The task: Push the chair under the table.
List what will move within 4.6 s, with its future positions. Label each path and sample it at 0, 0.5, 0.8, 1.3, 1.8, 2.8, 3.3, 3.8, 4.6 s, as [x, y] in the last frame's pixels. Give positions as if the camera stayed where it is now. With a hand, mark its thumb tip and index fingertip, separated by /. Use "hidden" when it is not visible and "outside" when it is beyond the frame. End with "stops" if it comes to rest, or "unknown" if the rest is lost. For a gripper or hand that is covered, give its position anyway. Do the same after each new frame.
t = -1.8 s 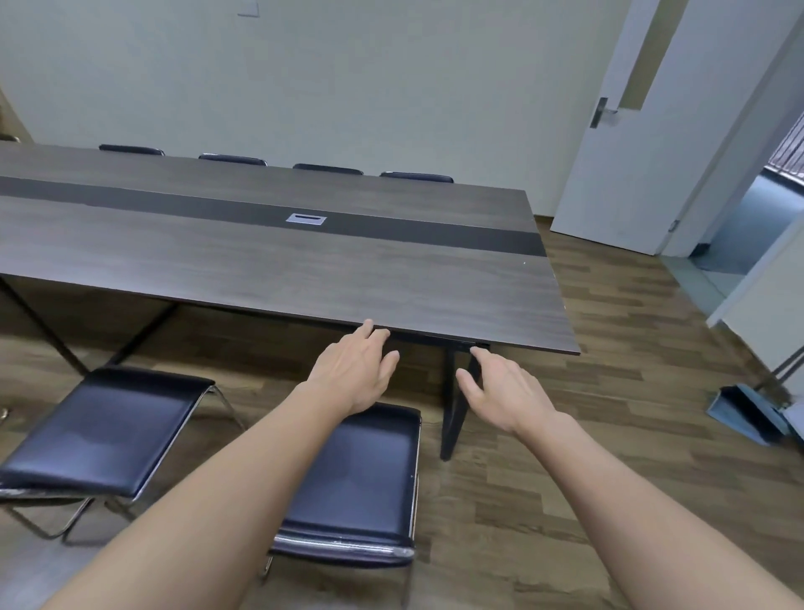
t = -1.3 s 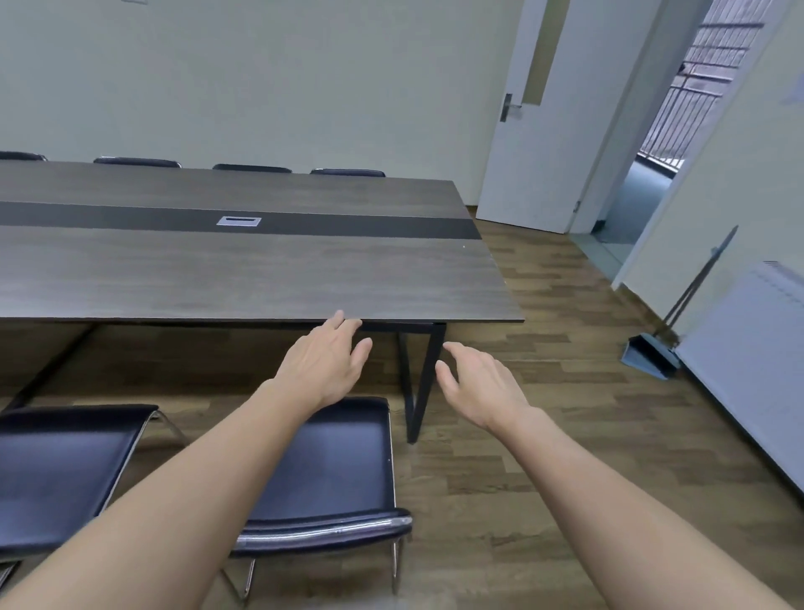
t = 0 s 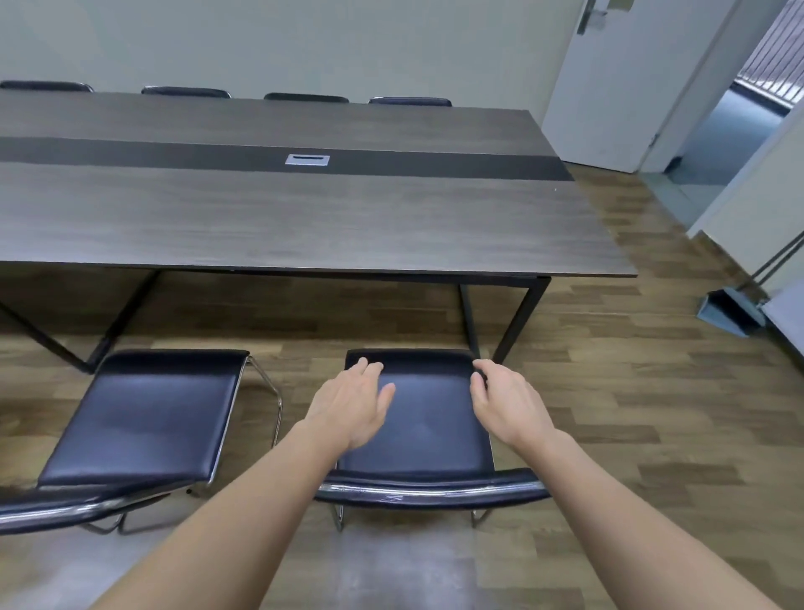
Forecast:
black chair with chrome frame: [421, 443] [421, 443] [421, 443] [416, 446] [416, 443] [415, 414] [412, 389] [410, 368] [413, 347]
left hand: [389, 382]/[378, 363] [390, 426]/[374, 408] [387, 450]/[369, 449] [356, 467]/[289, 480] [346, 465]/[307, 481] [347, 420]/[312, 441] [342, 387]/[312, 401] [344, 352]/[315, 364] [355, 323]/[327, 333]
right hand: [480, 372]/[476, 372] [481, 415]/[484, 406] [489, 435]/[491, 440] [511, 467]/[551, 471] [517, 462]/[537, 471] [511, 424]/[515, 428] [499, 388]/[509, 399] [490, 359]/[501, 374] [488, 323]/[494, 331]

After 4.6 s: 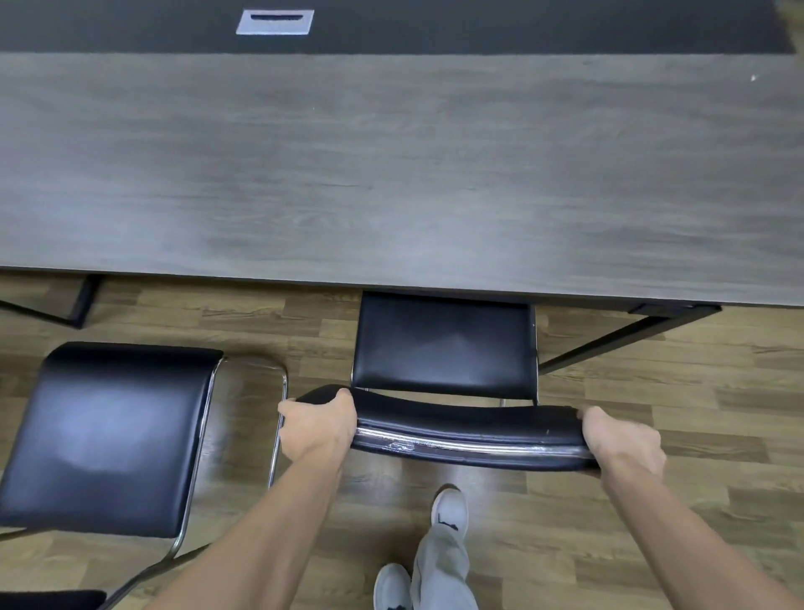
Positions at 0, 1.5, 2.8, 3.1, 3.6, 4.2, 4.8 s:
black chair with chrome frame: [445, 377] [460, 354] [445, 299] stops
left hand: [341, 396]/[297, 408] [371, 258]/[318, 309] [426, 295]/[406, 297] [442, 284]/[409, 257] [274, 157]/[256, 119] outside outside
right hand: [583, 415]/[595, 438] [619, 260]/[603, 326] [567, 316]/[579, 304] [569, 302]/[574, 272] [485, 198]/[492, 162] [139, 374]/[200, 292] outside

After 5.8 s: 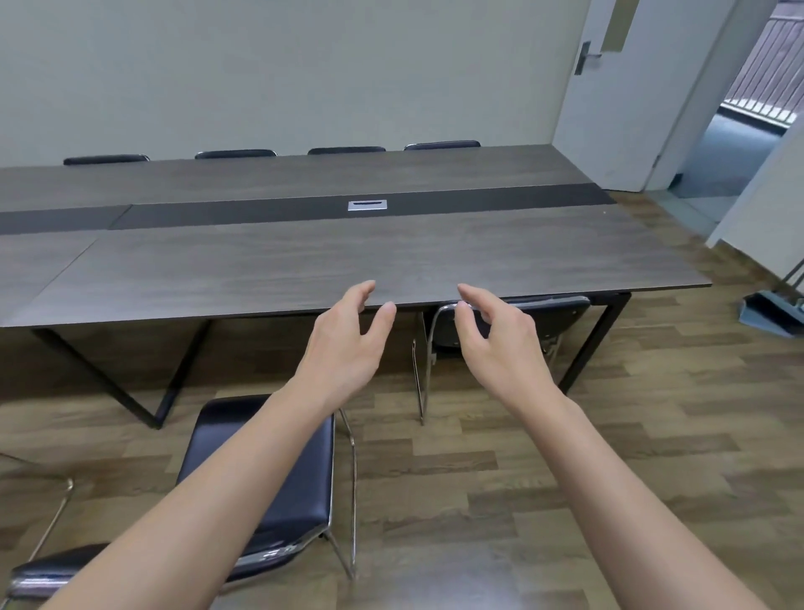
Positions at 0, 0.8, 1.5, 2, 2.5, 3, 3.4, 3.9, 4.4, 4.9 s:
black chair with chrome frame: [276, 503] [276, 503] [276, 503] [276, 503] [276, 503] [274, 492] [276, 492] [276, 500] [276, 495] [282, 469]
left hand: [389, 303]/[370, 277] [143, 332]/[156, 310] [74, 396]/[97, 381] [109, 460]/[123, 449] [111, 543]/[115, 530] [108, 566]/[21, 563] [95, 540]/[28, 577] [103, 549]/[22, 589] [100, 537]/[22, 576] [118, 490]/[50, 520]
right hand: [461, 306]/[460, 285] [216, 341]/[234, 320] [144, 392]/[169, 372] [187, 442]/[217, 421] [225, 513]/[253, 497] [229, 539]/[297, 535] [232, 537]/[270, 544] [242, 534]/[275, 547] [242, 530]/[271, 541] [252, 487]/[280, 496]

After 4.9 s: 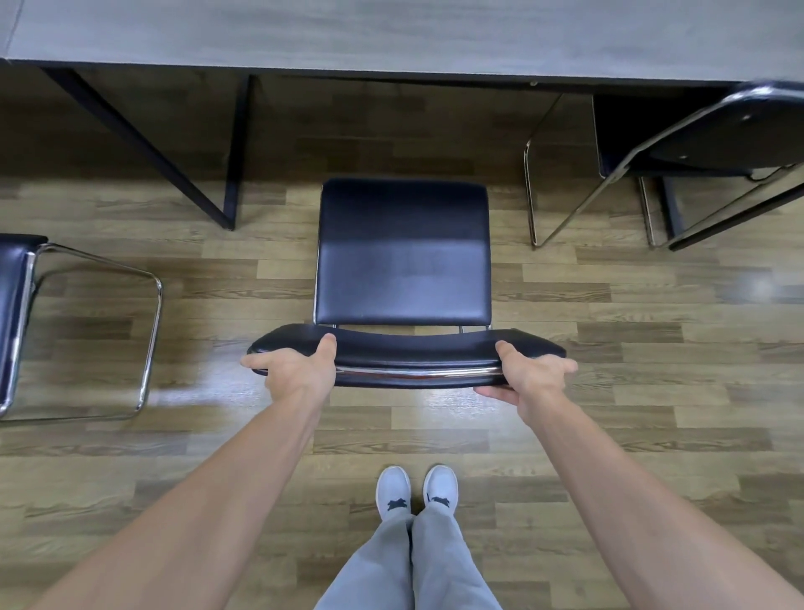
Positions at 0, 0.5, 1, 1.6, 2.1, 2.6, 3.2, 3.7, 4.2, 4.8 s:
black chair with chrome frame: [403, 289] [400, 241] [401, 197] [406, 160] [401, 150] [402, 142] [409, 141] [410, 137] [391, 134] [391, 134]
left hand: [326, 335]/[251, 363] [326, 280]/[254, 308] [327, 232]/[251, 258] [335, 172]/[260, 197] [329, 132]/[257, 156] [338, 56]/[258, 100] [343, 44]/[261, 87] [313, 43]/[262, 67] outside outside
right hand: [503, 344]/[540, 357] [495, 292]/[533, 302] [491, 242]/[528, 250] [494, 179]/[526, 186] [485, 145]/[515, 153] [470, 92]/[503, 108] [488, 54]/[508, 95] [500, 72]/[525, 101] outside outside

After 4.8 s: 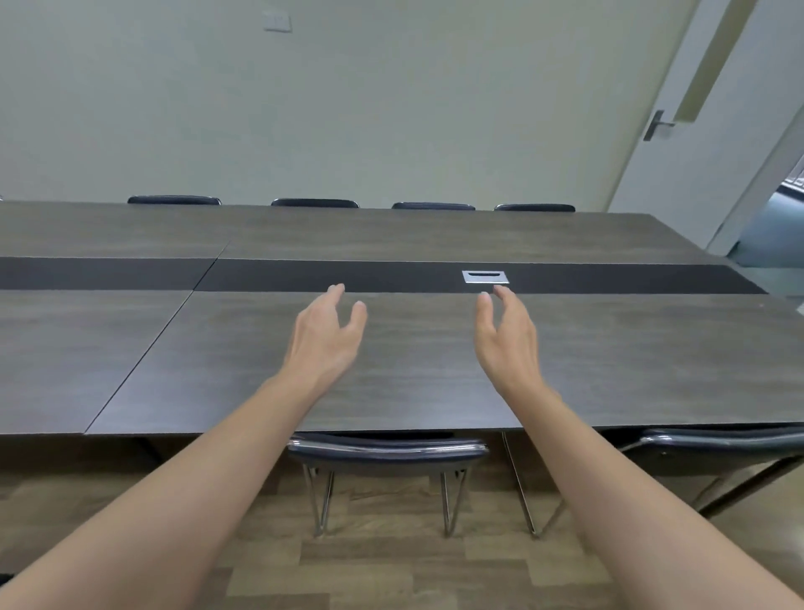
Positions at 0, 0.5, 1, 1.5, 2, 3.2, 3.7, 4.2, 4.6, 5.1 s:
left hand: [358, 302]/[336, 282] [305, 301]/[284, 275] [206, 305]/[199, 279] [142, 334]/[145, 307] [19, 446]/[40, 390] outside outside outside outside outside
right hand: [487, 295]/[499, 283] [438, 279]/[459, 261] [297, 300]/[335, 284] [223, 339]/[270, 319] [124, 460]/[192, 422] outside outside outside outside outside

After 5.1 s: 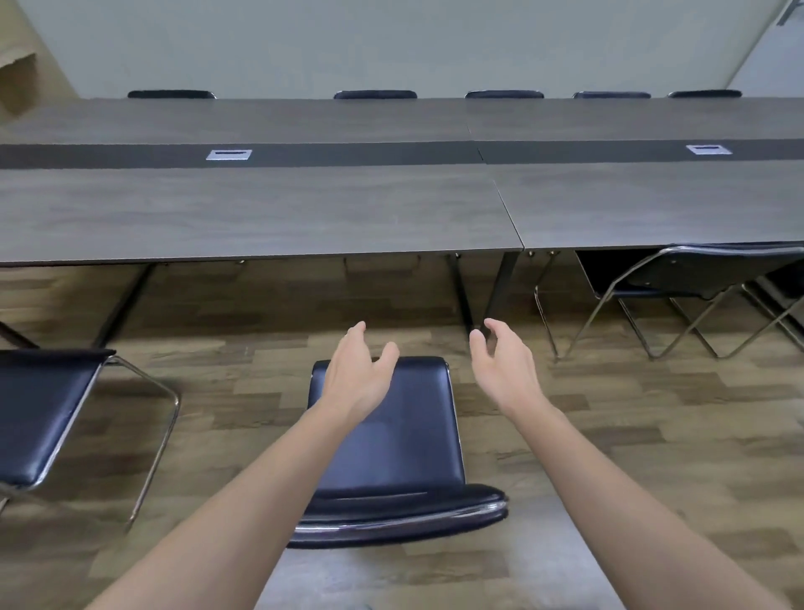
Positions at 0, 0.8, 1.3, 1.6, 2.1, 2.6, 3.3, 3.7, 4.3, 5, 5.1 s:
black chair with chrome frame: [389, 459] [389, 459] [389, 459] [389, 459] [385, 457] [386, 456] [383, 432] [382, 414] [380, 382] [381, 361] [381, 358]
left hand: [387, 342]/[358, 319] [316, 457]/[296, 448] [326, 451]/[300, 438] [318, 478]/[297, 468] [298, 501]/[224, 507] [287, 492]/[266, 501] [284, 450]/[266, 461] [288, 413]/[269, 427] [293, 362]/[275, 375] [296, 327]/[280, 340] [297, 322]/[281, 334]
right hand: [477, 330]/[487, 319] [432, 446]/[449, 439] [428, 465]/[441, 459] [436, 480]/[449, 475] [449, 493]/[491, 494] [456, 484]/[478, 491] [452, 449]/[463, 456] [449, 414]/[455, 422] [437, 363]/[444, 373] [431, 334]/[438, 342] [431, 331]/[437, 338]

